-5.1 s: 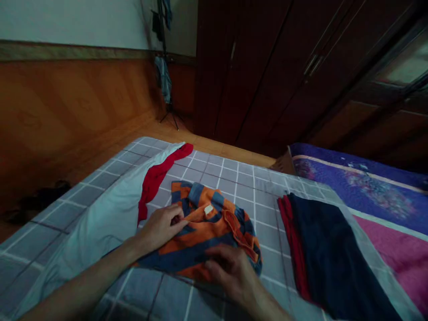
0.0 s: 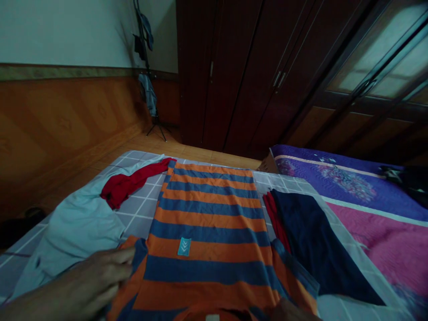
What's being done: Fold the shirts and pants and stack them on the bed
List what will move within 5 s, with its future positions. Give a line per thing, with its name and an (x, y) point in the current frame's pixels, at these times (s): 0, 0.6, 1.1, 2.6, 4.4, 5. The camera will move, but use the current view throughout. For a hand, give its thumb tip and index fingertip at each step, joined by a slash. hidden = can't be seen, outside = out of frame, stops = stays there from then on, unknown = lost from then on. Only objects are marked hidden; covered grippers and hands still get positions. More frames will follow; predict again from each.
orange and blue striped T-shirt: hidden (203, 229) (204, 220) (205, 217) (201, 219) (202, 221)

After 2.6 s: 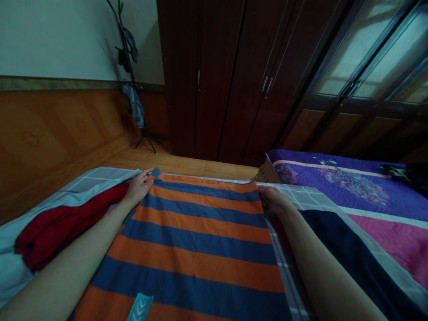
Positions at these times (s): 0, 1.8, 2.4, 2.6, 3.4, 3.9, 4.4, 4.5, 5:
left hand: (155, 181)/(156, 169) (159, 180)/(155, 170) (157, 181)/(158, 171) (150, 177)/(154, 171) (160, 195)/(162, 189) (156, 177)/(156, 173) (151, 177)/(154, 172) (155, 177)/(157, 169) (183, 199)/(185, 185)
right hand: (251, 187)/(253, 191) (239, 199)/(239, 201) (251, 188)/(253, 194) (255, 187)/(255, 192) (253, 198)/(256, 202) (254, 188)/(252, 187) (259, 187)/(255, 184) (257, 187)/(256, 181) (223, 204)/(225, 189)

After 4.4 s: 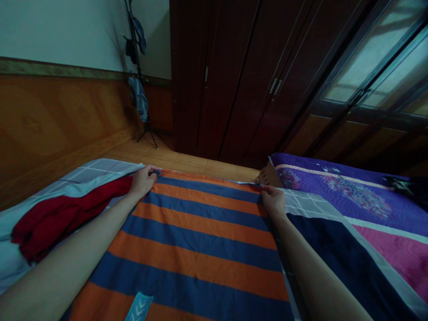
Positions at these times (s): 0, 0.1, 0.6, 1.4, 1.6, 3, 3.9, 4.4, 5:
orange and blue striped T-shirt: (194, 252) (194, 252) (197, 257) (197, 257) (201, 263) (200, 277) (202, 286) (199, 293) (197, 297)
left hand: (154, 172)/(157, 168) (158, 172)/(161, 165) (185, 197)/(188, 183) (143, 222)/(148, 199) (81, 295)/(96, 258) outside outside outside outside
right hand: (263, 190)/(259, 187) (262, 190)/(261, 184) (226, 206)/(228, 190) (229, 201)/(230, 189) (223, 204)/(229, 190) outside/(53, 284) unknown

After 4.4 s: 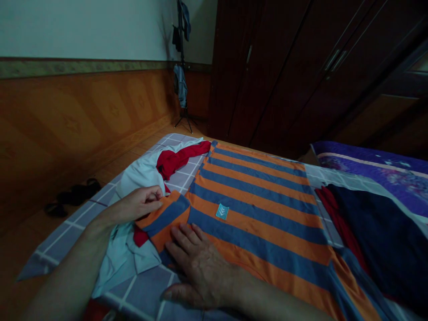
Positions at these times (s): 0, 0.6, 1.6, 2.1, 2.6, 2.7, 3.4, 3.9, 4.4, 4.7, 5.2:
left hand: (166, 206)/(161, 205) (196, 230)/(207, 215) (193, 201)/(197, 194) (189, 200)/(197, 198) (197, 198)/(201, 193) (202, 206)/(208, 199) (208, 260)/(223, 220) outside/(309, 285) outside/(346, 295) (311, 269)/(321, 255) (299, 255)/(314, 249)
right hand: (161, 306)/(166, 246) outside/(166, 296) (180, 264)/(181, 262) (168, 262)/(168, 262) (166, 268)/(169, 269) (168, 274)/(171, 275) (375, 297)/(365, 281) (383, 314)/outside outside (352, 307)/(337, 287) outside/(331, 314)

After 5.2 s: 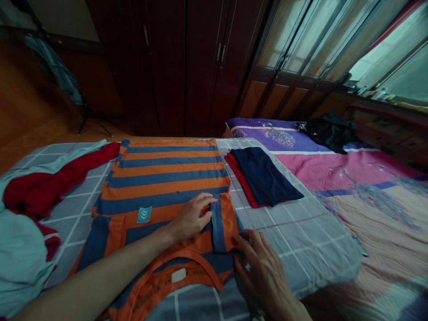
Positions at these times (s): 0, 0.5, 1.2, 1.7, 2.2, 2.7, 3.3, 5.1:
orange and blue striped T-shirt: (171, 207) (171, 207) (173, 203) (173, 203) (172, 204) (170, 204) (175, 204) (171, 198)
left hand: (211, 212)/(220, 202) (208, 221)/(218, 220) (226, 265)/(236, 237) (191, 237)/(195, 236) (150, 308)/(147, 302) (140, 307)/(138, 309) (136, 225)/(139, 199) (69, 297)/(97, 287)
right hand: (242, 251)/(234, 239) (252, 250)/(248, 250) (218, 205)/(215, 188) (211, 210)/(211, 188) (199, 304)/(180, 261) (224, 275)/(205, 259) (209, 227)/(208, 198) (245, 225)/(235, 238)

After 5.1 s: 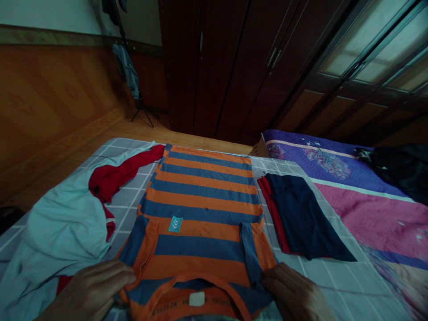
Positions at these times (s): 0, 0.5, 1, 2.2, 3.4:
orange and blue striped T-shirt: (202, 218) (203, 218) (204, 218) (203, 198) (206, 200)

